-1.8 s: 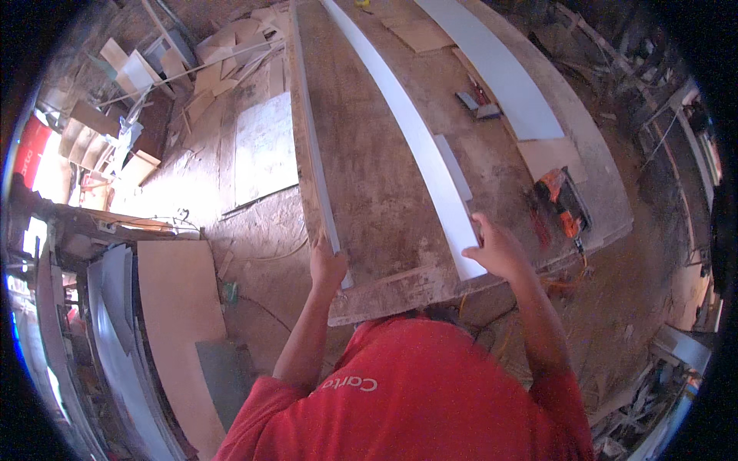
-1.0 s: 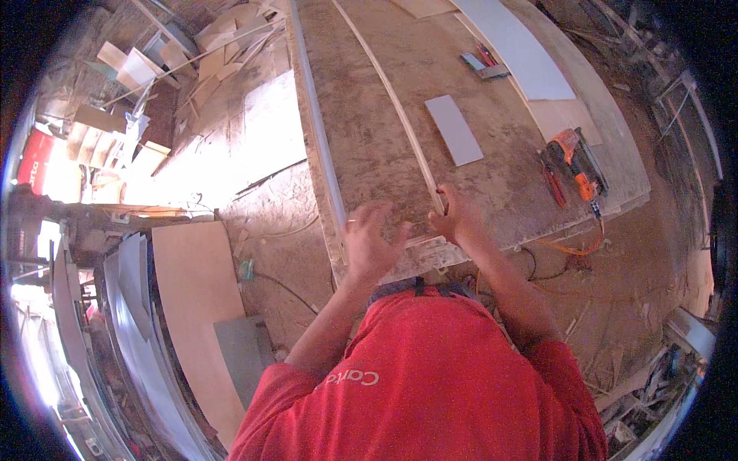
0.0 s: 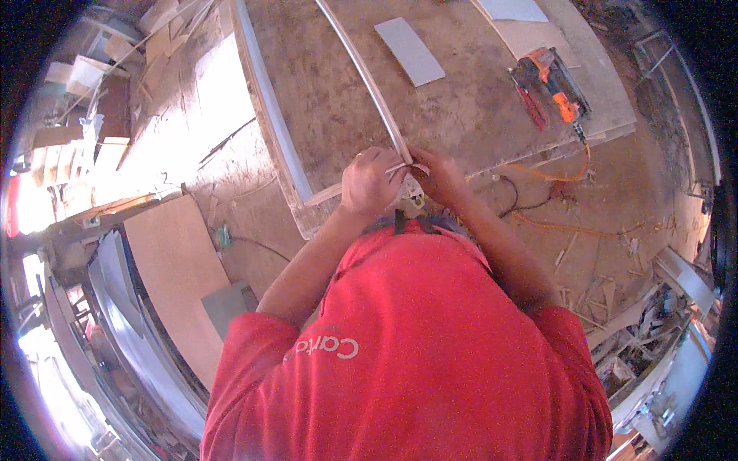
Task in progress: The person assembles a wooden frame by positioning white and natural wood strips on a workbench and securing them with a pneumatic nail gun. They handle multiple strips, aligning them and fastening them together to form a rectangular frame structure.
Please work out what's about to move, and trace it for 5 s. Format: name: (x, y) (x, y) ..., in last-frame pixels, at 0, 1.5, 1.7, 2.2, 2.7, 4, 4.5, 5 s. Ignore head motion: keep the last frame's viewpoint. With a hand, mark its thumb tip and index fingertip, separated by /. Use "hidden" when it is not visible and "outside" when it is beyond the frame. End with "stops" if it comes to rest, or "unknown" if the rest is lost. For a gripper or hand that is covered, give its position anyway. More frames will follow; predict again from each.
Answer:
long white-faced wood strip: (360, 67) (381, 84) stops
orange pneumatic nail gun: (551, 81) (548, 73) (548, 68) (552, 124) (473, 151) (479, 151) (471, 154) (468, 153)
left hand: (403, 169)/(394, 158) (399, 163)/(399, 162) (400, 164)/(398, 162) (398, 168)/(400, 165) (398, 167)/(396, 168) (400, 169)/(394, 155) (400, 170)/(384, 166) (394, 170)/(381, 165)
right hand: (410, 170)/(405, 149) (547, 89)/(557, 81) (551, 87)/(560, 76) (554, 132)/(550, 136) (468, 143)/(462, 162) (473, 139)/(469, 160) (461, 143)/(460, 164) (455, 144)/(453, 164)

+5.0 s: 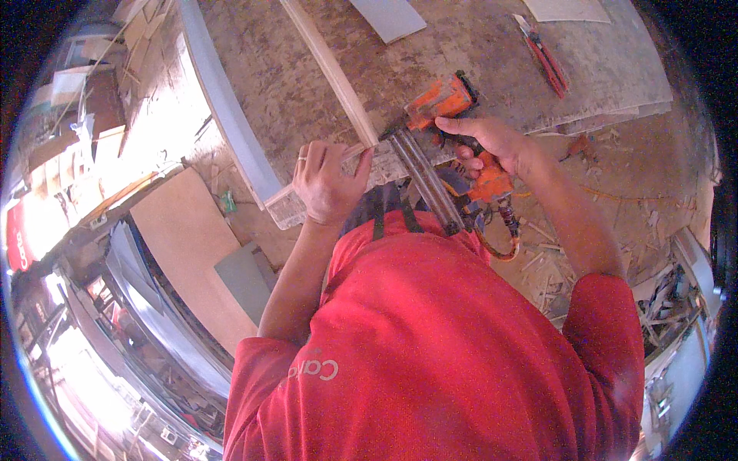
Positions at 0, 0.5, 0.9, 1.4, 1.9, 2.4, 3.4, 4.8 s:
orange pneumatic nail gun: (452, 133) (451, 131) (455, 131) (454, 130) (456, 129) (454, 130) (497, 89) (508, 47)
short white-faced wood panel: (389, 16) (389, 16) (389, 16) (389, 16) (389, 16) (389, 16) (389, 16) outside
left hand: (365, 152)/(347, 150) (364, 153)/(347, 151) (361, 152)/(344, 148) (361, 153)/(343, 151) (361, 154)/(343, 154) (357, 154)/(344, 153) (287, 245)/(274, 240) (224, 237)/(225, 234)
right hand: (437, 120)/(437, 141) (434, 122)/(437, 144) (439, 120)/(439, 142) (439, 118)/(440, 142) (442, 120)/(442, 142) (440, 122)/(439, 145) (512, 80)/(506, 78) (479, 27)/(504, 13)

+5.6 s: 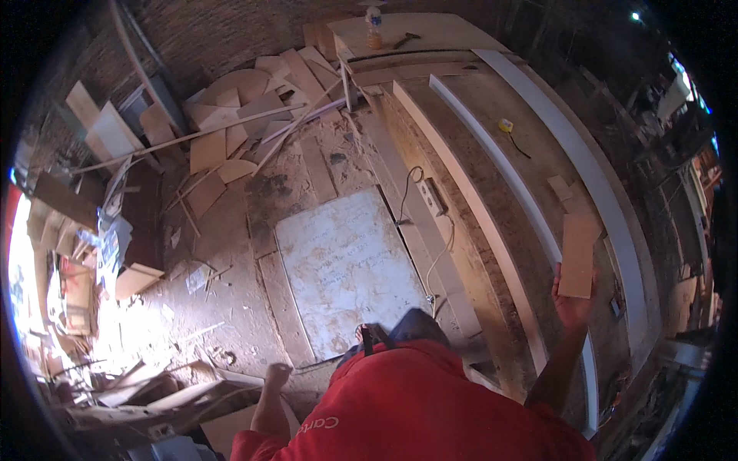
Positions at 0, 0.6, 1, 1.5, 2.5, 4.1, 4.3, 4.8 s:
long white-faced wood strip: (533, 207) (533, 207) (533, 207) (533, 207) (520, 226) (529, 240) stops
short white-faced wood panel: (577, 256) (467, 124) (430, 100) (427, 99) (429, 105) (418, 91) (420, 84) (420, 84)
left hand: (293, 369)/(288, 367) (290, 262)/(289, 261) (285, 170)/(283, 175) (378, 89)/(381, 85) (441, 97)/(444, 99) (441, 94)/(446, 94) (436, 79)/(439, 80) (401, 162)/(403, 162)
right hand: (595, 273)/(572, 258) (486, 137)/(481, 139) (439, 101)/(438, 115) (433, 107)/(430, 118) (428, 119)/(432, 126) (401, 93)/(416, 95) (391, 113)/(402, 114) (342, 216)/(348, 224)

